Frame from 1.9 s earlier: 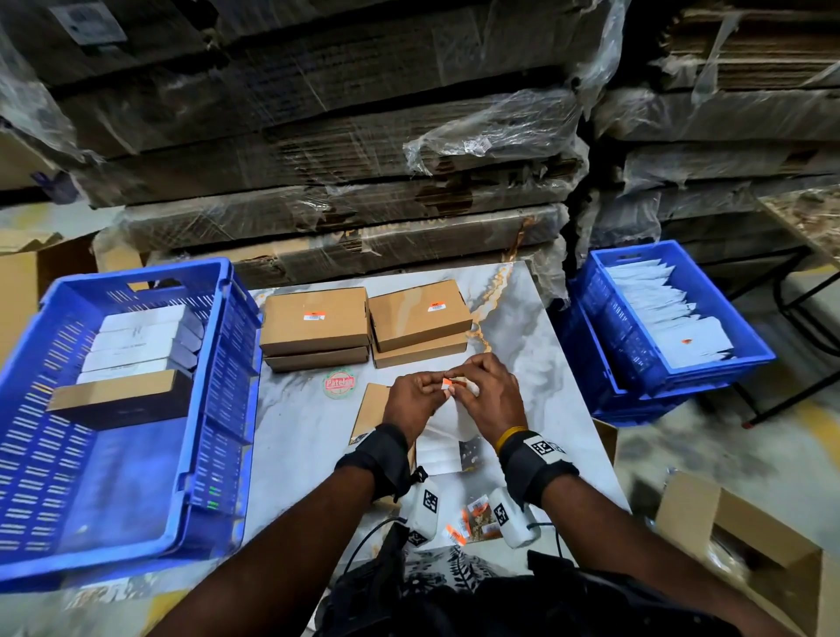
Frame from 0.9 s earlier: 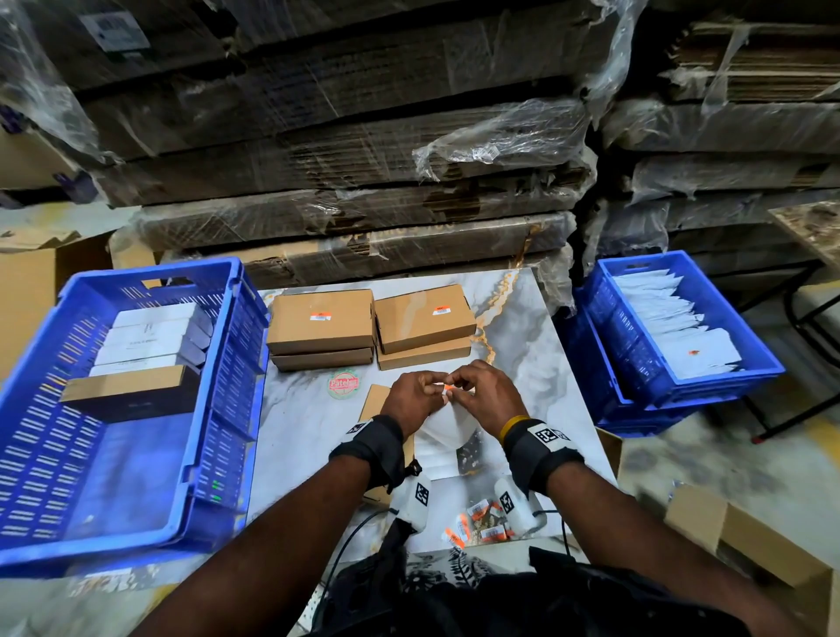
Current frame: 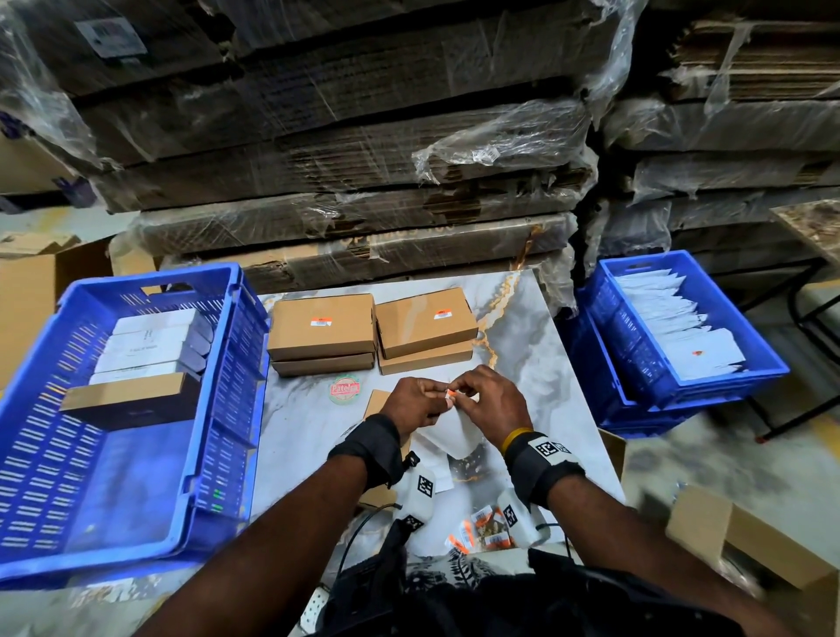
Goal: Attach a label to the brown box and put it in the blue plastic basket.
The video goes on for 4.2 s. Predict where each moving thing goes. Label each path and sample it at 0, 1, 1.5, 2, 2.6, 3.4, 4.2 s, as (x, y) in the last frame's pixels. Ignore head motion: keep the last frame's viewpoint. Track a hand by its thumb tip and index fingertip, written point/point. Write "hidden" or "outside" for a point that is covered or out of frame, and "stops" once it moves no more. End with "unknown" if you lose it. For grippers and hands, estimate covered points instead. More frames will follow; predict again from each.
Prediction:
brown cardboard box: (381, 433) (381, 433) (381, 433) (381, 433) (370, 439) (348, 449) (355, 447)
white label roll: (450, 427) (471, 395) (454, 376) stops
orange and white label: (451, 397) (495, 380) (451, 415) (394, 443) (374, 453) stops
left hand: (449, 404)/(453, 394) (460, 375)/(465, 374) (425, 405)/(431, 395) (386, 436)/(382, 437) (364, 455)/(364, 456) (367, 450)/(363, 449) (367, 443)/(350, 434)
right hand: (453, 397)/(454, 392) (503, 379)/(500, 378) (452, 405)/(454, 412) (398, 430)/(396, 430) (408, 446)/(398, 406) (371, 452)/(386, 423) (375, 459)/(393, 435)

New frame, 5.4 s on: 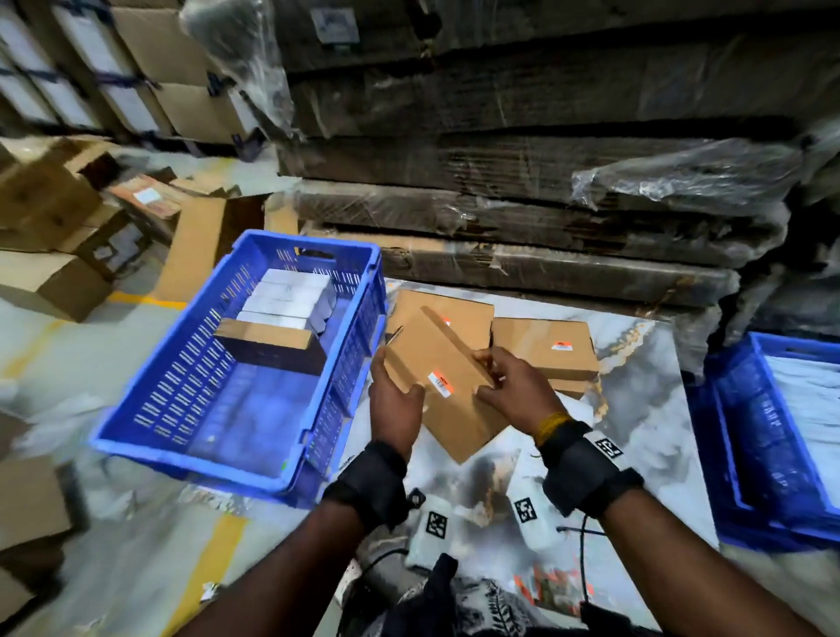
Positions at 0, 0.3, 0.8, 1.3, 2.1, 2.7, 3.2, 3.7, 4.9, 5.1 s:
brown cardboard box: (444, 384) (329, 330) (252, 346) (255, 353) stops
brown cardboard box: (457, 315) (457, 315) (457, 315) (457, 315) (457, 315) (457, 315) (440, 320) (442, 340) (425, 440) (425, 440)
orange and white label: (441, 382) (316, 335) (230, 353) hidden hidden hidden hidden hidden hidden hidden
orange and white label: (445, 320) (445, 320) (445, 320) (445, 320) (445, 320) (442, 321) (439, 321) (442, 337) (426, 441) (427, 439)
left hand: (425, 386)/(389, 349) (312, 356)/(283, 321) (205, 356)/(211, 340) (232, 365)/(230, 359) (238, 366)/(240, 361) (306, 305)/(311, 298) (399, 328)/(391, 311) (411, 345)/(395, 348) (399, 468)/(378, 419) (399, 461)/(380, 416)
right hand: (478, 393)/(474, 359) (356, 332)/(342, 295) (254, 341)/(236, 308) (252, 352)/(248, 331) (266, 362)/(255, 329) (332, 299)/(331, 290) (464, 341)/(475, 322) (464, 356)/(480, 339) (453, 458)/(459, 434) (452, 453)/(460, 432)

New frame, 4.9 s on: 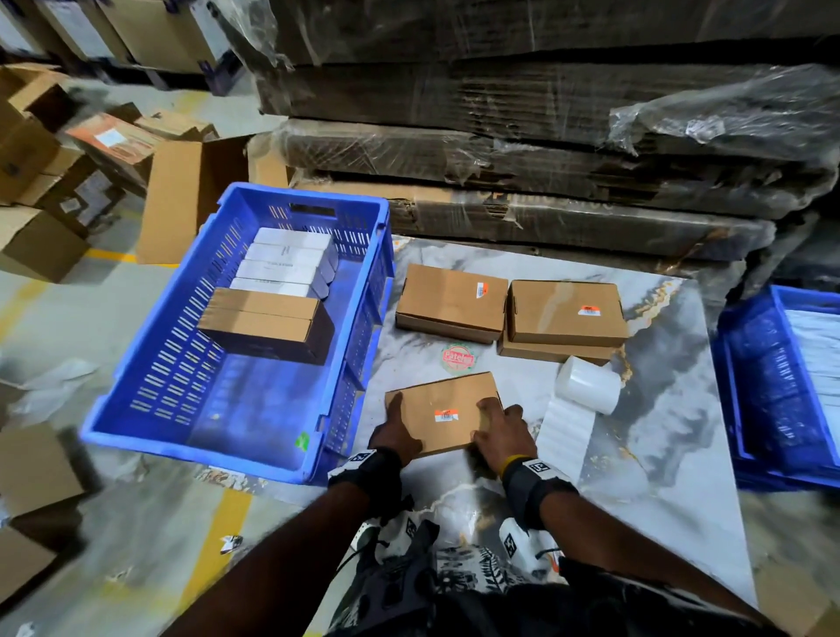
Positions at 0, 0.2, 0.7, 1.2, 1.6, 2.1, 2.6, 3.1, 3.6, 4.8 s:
left hand: (419, 444)/(393, 393) (419, 437)/(396, 390) (417, 437)/(430, 398) stops
right hand: (475, 433)/(481, 407) (475, 428)/(481, 405) (463, 410)/(460, 407) (463, 413)/(459, 409) (463, 411)/(459, 407) (464, 413)/(459, 410) (460, 414)/(457, 410) (463, 410)/(458, 407) stops

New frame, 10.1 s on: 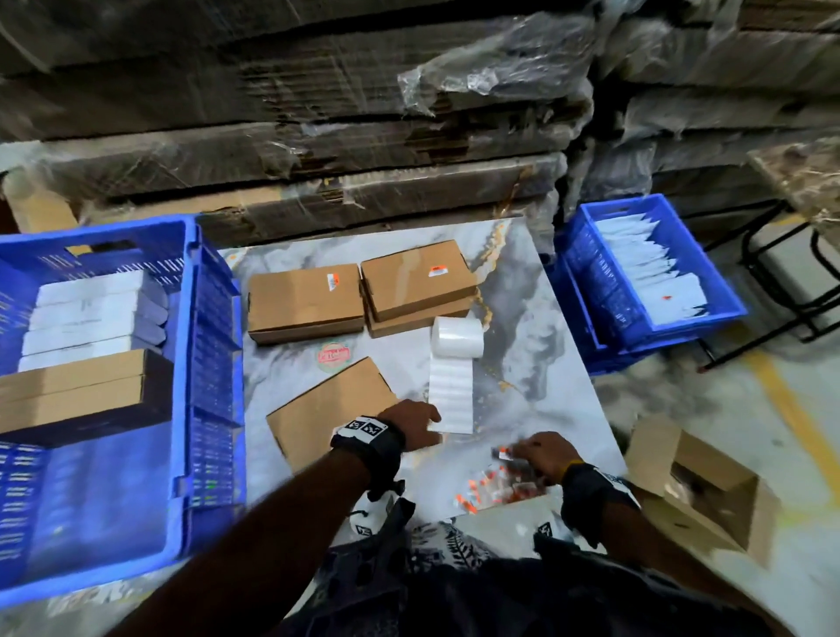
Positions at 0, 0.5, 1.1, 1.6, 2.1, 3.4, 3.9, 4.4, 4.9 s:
white label roll: (457, 338) (457, 338) (457, 338) (457, 338) (457, 338) (468, 387) (473, 372) (469, 371) (460, 377)
orange and white label: (503, 454) (504, 438) (506, 420) (542, 470) hidden hidden hidden hidden hidden
orange and white label: hidden hidden hidden hidden hidden (483, 368) (495, 355) stops
left hand: (440, 434)/(434, 414) (458, 441)/(449, 421) (453, 413)/(443, 399) (463, 426)/(453, 409) (465, 430)/(454, 413) (464, 420)/(453, 427) (482, 361)/(479, 340) (489, 351)/(483, 346) (477, 352)/(473, 354)
right hand: (510, 448)/(523, 464) (532, 473)/(552, 480) (503, 415)/(519, 417) (536, 465)/(555, 475) (538, 470)/(555, 463) (483, 380)/(485, 357) (486, 367)/(487, 346) (485, 354)/(490, 342) (483, 358)/(485, 350)

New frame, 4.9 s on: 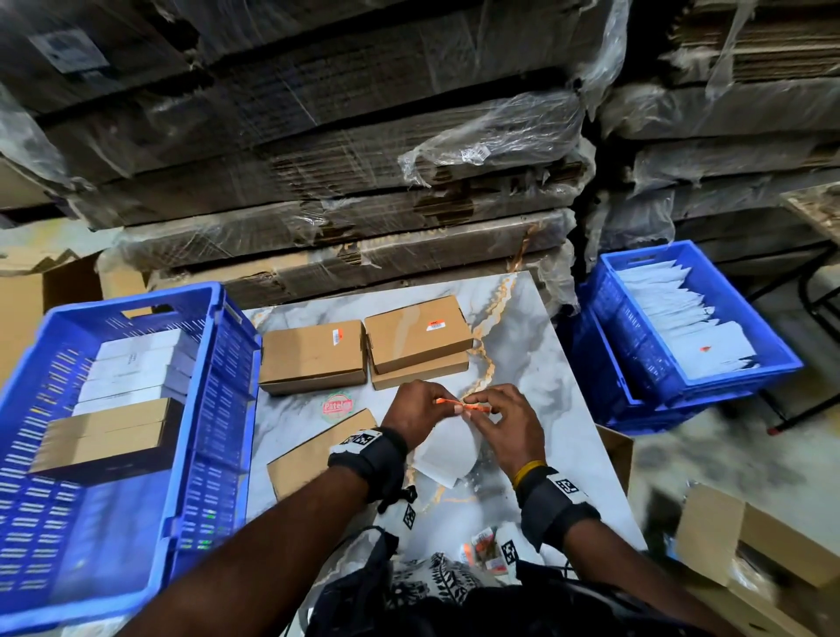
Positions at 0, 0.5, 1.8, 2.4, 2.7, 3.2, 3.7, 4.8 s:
orange and white label: (475, 406) (469, 409) (463, 420) (460, 420) (456, 424) (458, 420) (454, 417) (473, 437)
left hand: (459, 406)/(457, 408) (454, 398)/(451, 406) (456, 407)/(452, 377) (459, 422)/(451, 392) (450, 425)/(451, 398) (448, 421)/(454, 392) (449, 424)/(443, 394) (445, 437)/(449, 380)
right hand: (465, 412)/(467, 404) (464, 415)/(463, 409) (461, 427)/(465, 421) (463, 427)/(462, 422) (461, 429)/(459, 423) (462, 430)/(466, 427) (456, 437)/(453, 428) (473, 409)/(471, 414)

